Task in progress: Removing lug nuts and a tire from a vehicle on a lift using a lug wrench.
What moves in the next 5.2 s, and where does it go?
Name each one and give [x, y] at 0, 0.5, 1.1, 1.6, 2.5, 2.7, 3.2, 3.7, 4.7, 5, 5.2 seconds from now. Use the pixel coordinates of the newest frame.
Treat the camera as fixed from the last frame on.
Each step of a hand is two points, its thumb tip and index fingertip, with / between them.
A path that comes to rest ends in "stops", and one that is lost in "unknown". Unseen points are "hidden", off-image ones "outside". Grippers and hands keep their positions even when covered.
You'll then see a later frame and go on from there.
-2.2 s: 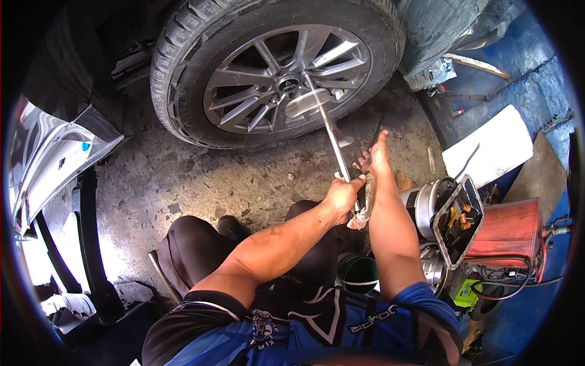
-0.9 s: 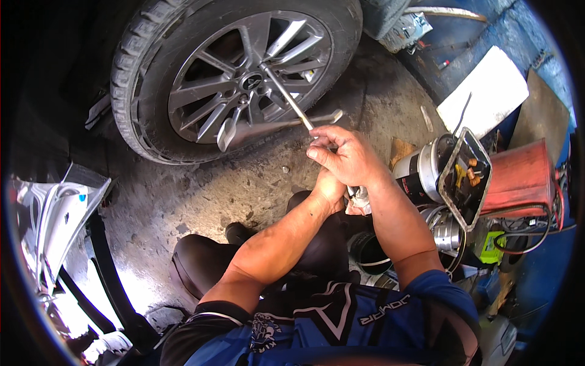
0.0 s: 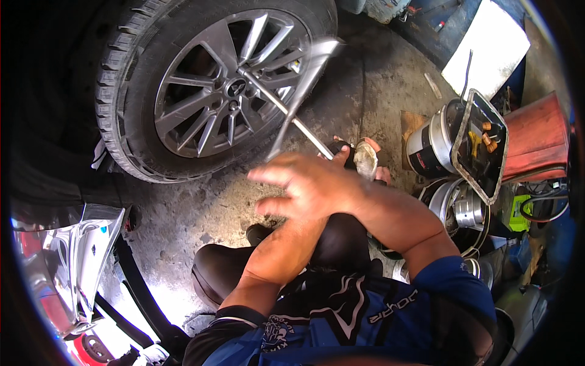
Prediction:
steel cross lug wrench: [291, 116] [289, 122] [266, 138] [230, 204] [195, 244] [195, 244] [192, 280] [200, 283] [186, 291] [186, 288] [187, 284]
dirty beige and orange work gloves: [366, 161] [356, 179] [312, 212] [240, 277] [212, 288] [213, 287] [224, 322] [217, 315] [182, 300] [185, 305] [185, 306]
chrome lug nut: hidden hidden [246, 70] [311, 115] hidden hidden hidden hidden hidden hidden hidden
chrome lug nut: [295, 164] [295, 164] [295, 164] [295, 164] [295, 164] [294, 164] [280, 192] [266, 221] hidden hidden hidden
chrome lug nut: hidden hidden hidden hidden [267, 218] [267, 218] [278, 217] [249, 220] hidden hidden hidden
left hand: [338, 146]/[341, 142] [346, 157]/[349, 152] [300, 187]/[305, 175] [233, 258]/[243, 249] [190, 276]/[199, 271] [192, 276]/[201, 270] [199, 313]/[204, 306] [197, 305]/[197, 297] [174, 295]/[169, 292] [172, 297]/[167, 293] [168, 296]/[164, 291]
right hand: [261, 210]/[255, 176] [336, 107]/[335, 102] [254, 65]/[248, 73] [310, 103]/[309, 107] [341, 157]/[342, 151] [304, 165]/[303, 158] [284, 216]/[279, 210] [267, 216]/[263, 213] [109, 244]/[107, 247] [106, 240]/[105, 235] [104, 247]/[101, 239]

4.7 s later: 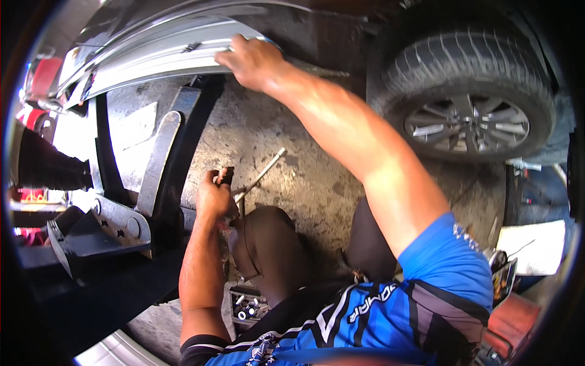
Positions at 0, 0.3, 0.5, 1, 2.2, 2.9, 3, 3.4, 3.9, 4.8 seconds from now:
steel cross lug wrench: [243, 193] [244, 189] [247, 187] [241, 179] [250, 181] [252, 183] [253, 184] [253, 185] [256, 192] [258, 244]
dirty beige and orange work gloves: [226, 197] [223, 204] [221, 205] [209, 184] [220, 184] [223, 193] [224, 197] [224, 199] [237, 220] [268, 277]
chrome lug nut: hidden hidden hidden hidden [438, 111] hidden hidden hidden [447, 221] [341, 156]
left hand: [224, 185]/[216, 174] [218, 184]/[212, 173] [214, 179]/[210, 168] [208, 157]/[208, 152] [223, 162]/[225, 156] [221, 165]/[219, 163] [222, 167]/[218, 164] [221, 171]/[218, 168] [238, 199]/[233, 190] [252, 260]/[249, 253]
right hand: [233, 64]/[221, 63] [226, 56]/[225, 50] [225, 60]/[226, 48] [446, 216]/[448, 217] [439, 114]/[442, 115] [442, 117]/[446, 117] [444, 118]/[448, 118] [452, 148]/[452, 146] [449, 214]/[447, 213] [332, 162]/[335, 153]

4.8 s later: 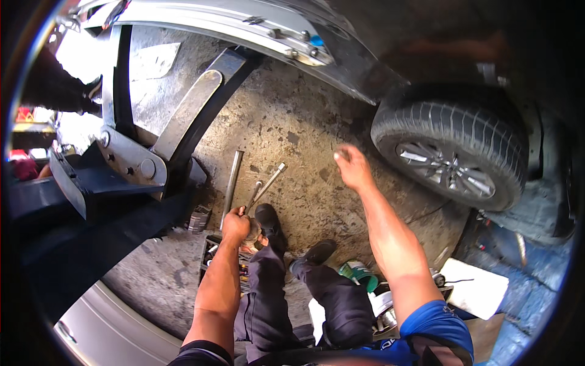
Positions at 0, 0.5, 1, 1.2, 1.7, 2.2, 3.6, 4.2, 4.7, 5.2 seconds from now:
steel cross lug wrench: [251, 202] [243, 194] [248, 192] [248, 194] [252, 204] [259, 215] [271, 306] [259, 294] [237, 279] [242, 249]
tire on silver alloy wheel: [448, 157] [448, 157] [448, 157] [448, 157] [448, 157] [448, 157] [458, 162] [425, 230] [400, 263] [436, 235]
dirty beige and orange work gloves: [253, 233] [246, 224] [244, 229] [246, 230] [255, 242] [262, 252] [269, 338] [245, 334] [207, 326] [198, 295]
chrome lug nut: [344, 154] [323, 60] [321, 63] [321, 63] hidden hidden hidden hidden hidden hidden
left hand: [244, 215]/[241, 209] [238, 201]/[236, 194] [238, 206]/[236, 201] [241, 205]/[238, 201] [249, 223]/[244, 215] [251, 232]/[250, 225] [258, 321]/[252, 317] [239, 317]/[238, 311] [207, 305]/[209, 299] [209, 268]/[209, 267]
right hand: [335, 156]/[338, 150] [322, 68]/[331, 55] [318, 77]/[327, 67] [317, 79]/[325, 66] [313, 183]/[324, 174] [458, 197]/[449, 197] [472, 162]/[468, 152] [429, 235]/[424, 225] [398, 288]/[395, 279] [427, 252]/[425, 240]

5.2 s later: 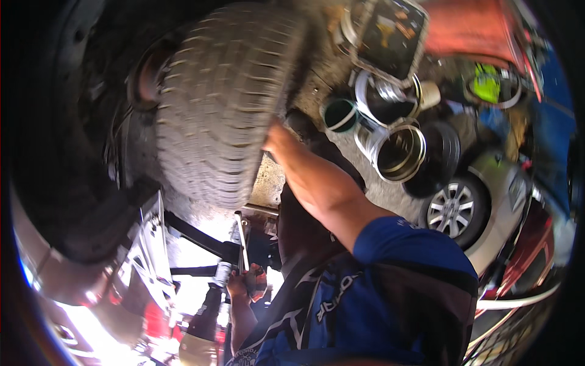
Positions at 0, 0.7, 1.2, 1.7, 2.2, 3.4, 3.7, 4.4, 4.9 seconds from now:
steel cross lug wrench: [243, 252] [229, 244] [231, 244] [230, 245] [249, 243] [269, 245] [272, 249] [244, 231] [215, 219]
tire on silver alloy wheel: [229, 110] [229, 88] [237, 78] [237, 78] [237, 78] [237, 78] [237, 78] [246, 85] [240, 70]
dirty beige and orange work gloves: [255, 282] [237, 277] [236, 276] [239, 269] [262, 266] [294, 256] [295, 260] [261, 245] [221, 251]
chrome lug nut: [315, 90] [315, 90] [315, 90] [310, 91] [327, 78] [166, 222] [157, 226] hidden hidden
left hand: [241, 274]/[244, 272] [224, 267]/[226, 264] [227, 264]/[229, 263] [234, 263]/[230, 261] [250, 260]/[251, 258] [284, 259]/[282, 254] [288, 263]/[286, 258] [248, 247]/[249, 242] [205, 245]/[212, 237]
right hand: [253, 109]/[241, 111] [255, 97]/[245, 104] [296, 102]/[303, 99] [301, 101]/[301, 102] [316, 81]/[322, 72] [180, 214]/[176, 209] [171, 218]/[166, 212] [213, 128]/[202, 105] [265, 182]/[273, 150]

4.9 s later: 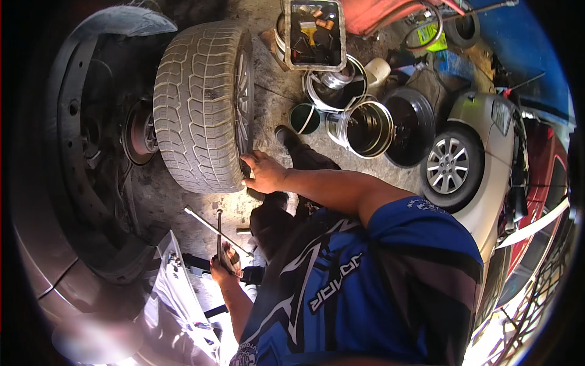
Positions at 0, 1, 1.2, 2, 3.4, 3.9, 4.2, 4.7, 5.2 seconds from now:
steel cross lug wrench: [219, 233] [208, 219] [205, 214] [200, 180] [194, 93] [196, 58] [195, 57] [204, 59] [226, 24]
tire on silver alloy wheel: [206, 108] [205, 94] [211, 75] [236, 18] outside outside outside stops
dirty beige and orange work gloves: [231, 261] [220, 248] [218, 243] [198, 211] [191, 128] [187, 88] [188, 86] [198, 88] [226, 46]
left hand: [216, 258]/[220, 250] [203, 243]/[206, 240] [202, 240]/[205, 238] [186, 207]/[192, 205] [176, 114]/[180, 117] [174, 80]/[177, 80] [174, 78]/[176, 80] [187, 80]/[187, 83] [213, 35]/[213, 40]
right hand: [243, 181]/[242, 155] [185, 127]/[180, 94] [188, 72]/[189, 41] outside outside outside outside unknown

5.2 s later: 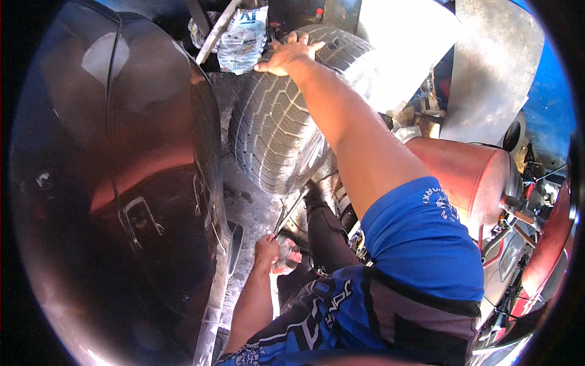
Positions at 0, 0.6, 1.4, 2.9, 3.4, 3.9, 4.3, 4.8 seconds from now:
steel cross lug wrench: [285, 218] [291, 182] [279, 160] [262, 237] [266, 239] [260, 275] [259, 309] [284, 346]
tire on silver alloy wheel: [292, 114] [300, 108] [320, 95] [334, 76] [326, 77] [326, 77] hidden hidden
dirty beige and orange work gloves: [287, 255] [286, 213] [271, 184] [271, 267] [275, 268] [268, 294] [273, 317] [293, 342]
left hand: [274, 239]/[273, 237] [272, 195]/[272, 198] [256, 165]/[257, 162] [260, 254]/[259, 252] [261, 256]/[261, 251] [250, 286]/[252, 282] [254, 320]/[255, 315] [287, 349]/[286, 345]
right hand: [260, 68]/[276, 41] [274, 58]/[294, 39] [334, 36]/[355, 34] [350, 31]/[366, 12] [292, 202]/[292, 189] [248, 255]/[252, 245] [238, 294]/[240, 286] [228, 363]/outside

